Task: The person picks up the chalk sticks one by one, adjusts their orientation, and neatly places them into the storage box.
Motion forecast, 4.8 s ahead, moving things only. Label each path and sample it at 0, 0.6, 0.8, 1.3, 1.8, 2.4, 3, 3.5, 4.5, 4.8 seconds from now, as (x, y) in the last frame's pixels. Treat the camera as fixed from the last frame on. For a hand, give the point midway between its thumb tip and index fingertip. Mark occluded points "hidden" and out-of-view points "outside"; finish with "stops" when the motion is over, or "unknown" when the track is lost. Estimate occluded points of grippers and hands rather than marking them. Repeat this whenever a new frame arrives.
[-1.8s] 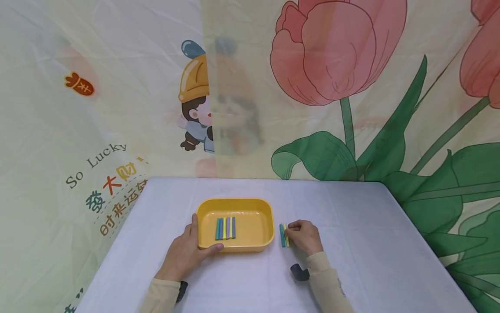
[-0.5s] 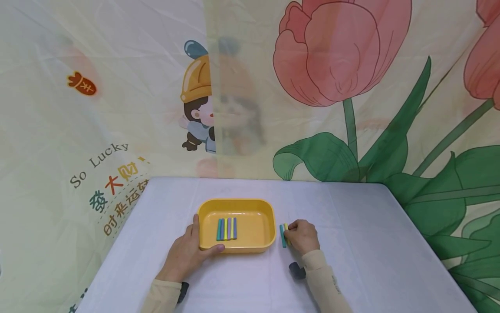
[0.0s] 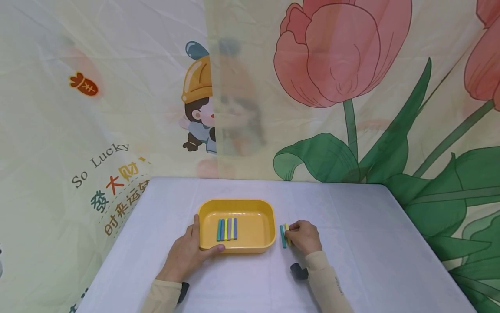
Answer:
yellow chalk stick: (288, 235) (287, 231) (284, 228) (278, 221) (266, 215) (248, 215) (241, 220) (239, 228) stops
right hand: (288, 234) (286, 230) (283, 226) (276, 219) (264, 212) (246, 212) (239, 219) (237, 226) (238, 224) (243, 219)

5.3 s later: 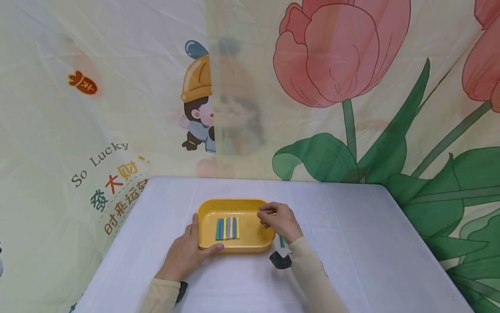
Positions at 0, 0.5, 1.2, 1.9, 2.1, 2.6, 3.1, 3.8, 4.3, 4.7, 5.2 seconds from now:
teal chalk stick: (282, 238) (282, 238) (282, 238) (282, 236) (282, 236) (282, 235) (284, 224) (272, 212) (258, 210) (250, 211) (245, 217)
right hand: (257, 214) (277, 220) (281, 232) (279, 233) (280, 233) (280, 230) (282, 219) (270, 207) (255, 205) (247, 207) (241, 213)

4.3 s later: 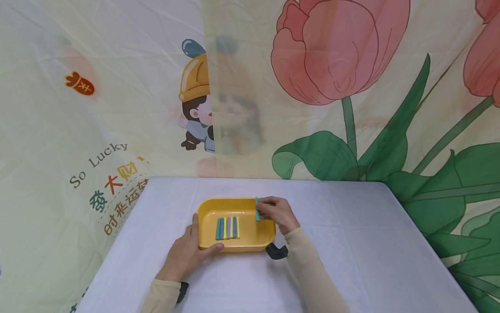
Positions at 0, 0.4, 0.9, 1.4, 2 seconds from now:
teal chalk stick: (257, 210) (249, 210) (244, 216) (242, 223) (241, 227)
right hand: (255, 204) (246, 207) (241, 212) (240, 220) (239, 223)

